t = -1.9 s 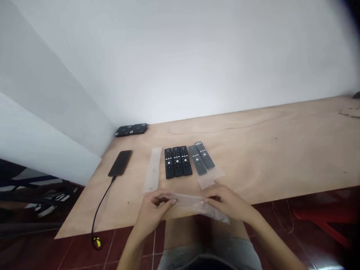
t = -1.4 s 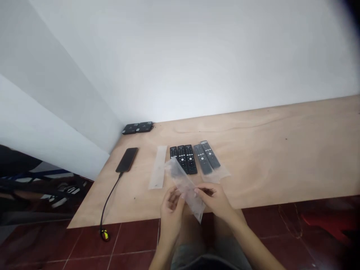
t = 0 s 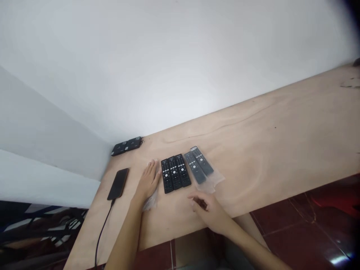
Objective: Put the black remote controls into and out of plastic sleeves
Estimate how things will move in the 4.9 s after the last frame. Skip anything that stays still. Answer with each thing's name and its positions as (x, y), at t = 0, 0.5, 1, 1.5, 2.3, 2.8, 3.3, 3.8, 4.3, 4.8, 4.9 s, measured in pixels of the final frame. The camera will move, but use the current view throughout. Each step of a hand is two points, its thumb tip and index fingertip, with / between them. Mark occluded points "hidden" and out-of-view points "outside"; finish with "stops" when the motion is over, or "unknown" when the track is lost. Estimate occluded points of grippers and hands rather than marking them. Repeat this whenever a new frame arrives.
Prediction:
black remote control: (195, 167) (195, 167) (193, 166) (217, 205) (187, 205) (186, 205) (188, 206) (189, 208) (190, 208) (238, 192) (247, 188)
clear plastic sleeve: (198, 173) (198, 173) (194, 167) (221, 206) (193, 201) (192, 202) (195, 203) (194, 204) (193, 206) (198, 206) (198, 207)
left hand: (160, 173)/(157, 162) (158, 172)/(157, 161) (176, 203)/(179, 195) (201, 221)/(197, 197) (182, 213)/(180, 203) (182, 212)/(180, 203) (184, 214)/(182, 204) (185, 214)/(182, 203) (186, 216)/(184, 203) (183, 217)/(182, 204) (178, 215)/(181, 204)
right hand: (191, 203)/(186, 200) (191, 208)/(185, 204) (199, 182)/(195, 174) (237, 215)/(225, 209) (214, 192)/(214, 191) (213, 191)/(210, 193) (209, 197)/(205, 196) (203, 198)/(200, 199) (203, 200)/(201, 201) (252, 182)/(253, 182) (262, 180)/(263, 181)

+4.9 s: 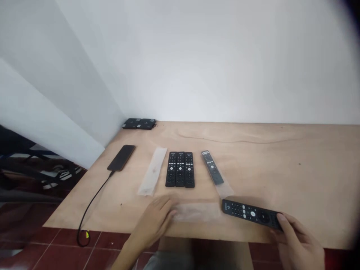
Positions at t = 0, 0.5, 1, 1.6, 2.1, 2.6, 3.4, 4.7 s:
black remote control: (252, 214) (215, 212) (238, 213) (203, 173) (199, 170) stops
clear plastic sleeve: (195, 211) (183, 218) (183, 221) (182, 221) (182, 220) (179, 216) (186, 205) (152, 176)
left hand: (173, 212)/(178, 202) (162, 215)/(166, 204) (163, 214)/(167, 204) (162, 215)/(167, 205) (165, 213)/(168, 203) (160, 206)/(160, 204) unknown
right hand: (274, 214)/(272, 214) (233, 221)/(230, 214) (255, 224)/(250, 218) (210, 185)/(211, 179) (196, 193)/(192, 194) (206, 217)/(201, 215) (192, 206)/(190, 209) (192, 203)/(190, 212)

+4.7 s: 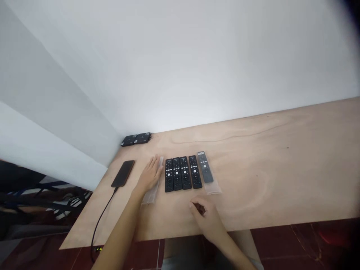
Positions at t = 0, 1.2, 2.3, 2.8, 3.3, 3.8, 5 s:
black remote control: (205, 167) (206, 167) (192, 207) (191, 206) (191, 205) (192, 207) (225, 204)
clear plastic sleeve with label: (207, 173) (206, 169) (198, 204) (197, 203) (196, 203) (195, 205) (222, 204)
left hand: (162, 167)/(160, 157) (187, 194)/(189, 180) (186, 214)/(186, 199) (186, 213)/(187, 199) (186, 213)/(187, 200) (186, 215)/(188, 202) (187, 208)/(189, 209)
right hand: (191, 204)/(190, 212) (210, 180)/(207, 171) (227, 199)/(223, 198) (222, 197)/(223, 195) (220, 199)/(219, 205) (208, 201)/(208, 203) (244, 199)/(238, 198)

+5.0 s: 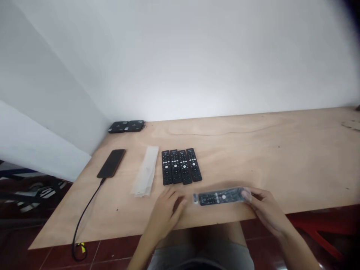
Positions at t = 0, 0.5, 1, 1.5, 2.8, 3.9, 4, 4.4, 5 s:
black remote control: (166, 167) (166, 167) (166, 167) (166, 167) (166, 167) (166, 167) (166, 167) (168, 166) (173, 163)
black remote control: (175, 167) (175, 167) (175, 167) (175, 167) (175, 167) (175, 167) (175, 167) (178, 165) (182, 162)
black remote control: (223, 197) (237, 191) (222, 167) (206, 161) stops
clear plastic sleeve with label: (220, 197) (196, 200) (196, 197) (191, 202) (188, 198) (147, 177) (146, 170) stops
left hand: (184, 201)/(186, 202) (174, 203)/(175, 210) (174, 205)/(173, 210) (172, 206)/(172, 205) (177, 197)/(172, 186) (159, 161)/(157, 150) (166, 168)/(164, 153) (179, 184)/(181, 174) (185, 183)/(190, 171)
right hand: (242, 193)/(234, 191) (255, 187)/(252, 186) (232, 174)/(233, 169) (204, 182)/(200, 176) (184, 193)/(185, 196) (192, 195)/(187, 194) (194, 192)/(190, 186) (203, 181)/(198, 172) (205, 182)/(197, 174)

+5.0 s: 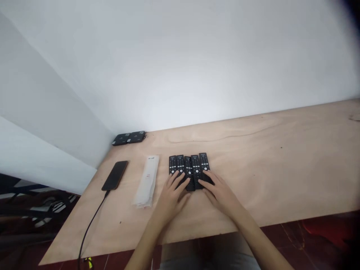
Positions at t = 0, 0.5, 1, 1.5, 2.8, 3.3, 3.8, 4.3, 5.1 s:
black remote control: (173, 171) (173, 171) (184, 207) (196, 205) (198, 208) (198, 207) (198, 208) (200, 208) (207, 204)
clear plastic sleeve with label: (147, 181) (147, 181) (147, 181) (147, 181) (147, 181) (147, 181) (147, 181) (147, 181) (157, 189)
left hand: (187, 191)/(190, 178) (181, 186)/(179, 175) (191, 227)/(197, 211) (179, 216)/(180, 211) (188, 207)/(191, 202) (184, 216)/(183, 200) (181, 215)/(178, 200) (192, 215)/(193, 207) (164, 206)/(166, 205)
right hand: (206, 189)/(198, 181) (208, 188)/(200, 180) (199, 229)/(191, 217) (221, 209)/(217, 209) (208, 214)/(203, 200) (211, 212)/(205, 198) (211, 214)/(205, 199) (209, 217)/(203, 201) (217, 211)/(210, 197)

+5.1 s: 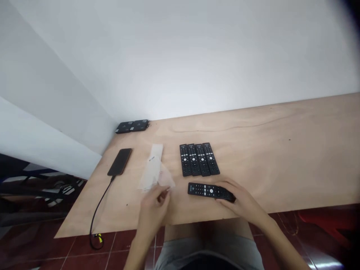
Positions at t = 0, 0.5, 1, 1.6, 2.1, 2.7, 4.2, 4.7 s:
black remote control: (210, 191) (224, 195) (219, 194) (213, 191) (203, 196) (197, 195) (202, 196) (189, 199)
clear plastic sleeve with label: (161, 175) (180, 181) (172, 181) (168, 193) (170, 201) (191, 196) (206, 195) (190, 200)
left hand: (168, 192)/(170, 191) (197, 195)/(201, 194) (193, 199)/(201, 193) (200, 199)/(203, 197) (200, 201)/(205, 188) (201, 199)/(208, 182) (190, 199)/(200, 184) (191, 203)/(192, 193)
right hand: (220, 198)/(214, 185) (232, 203)/(227, 188) (226, 201)/(220, 189) (221, 197)/(214, 184) (213, 201)/(204, 187) (218, 194)/(209, 182) (219, 191)/(215, 187) (213, 214)/(203, 211)

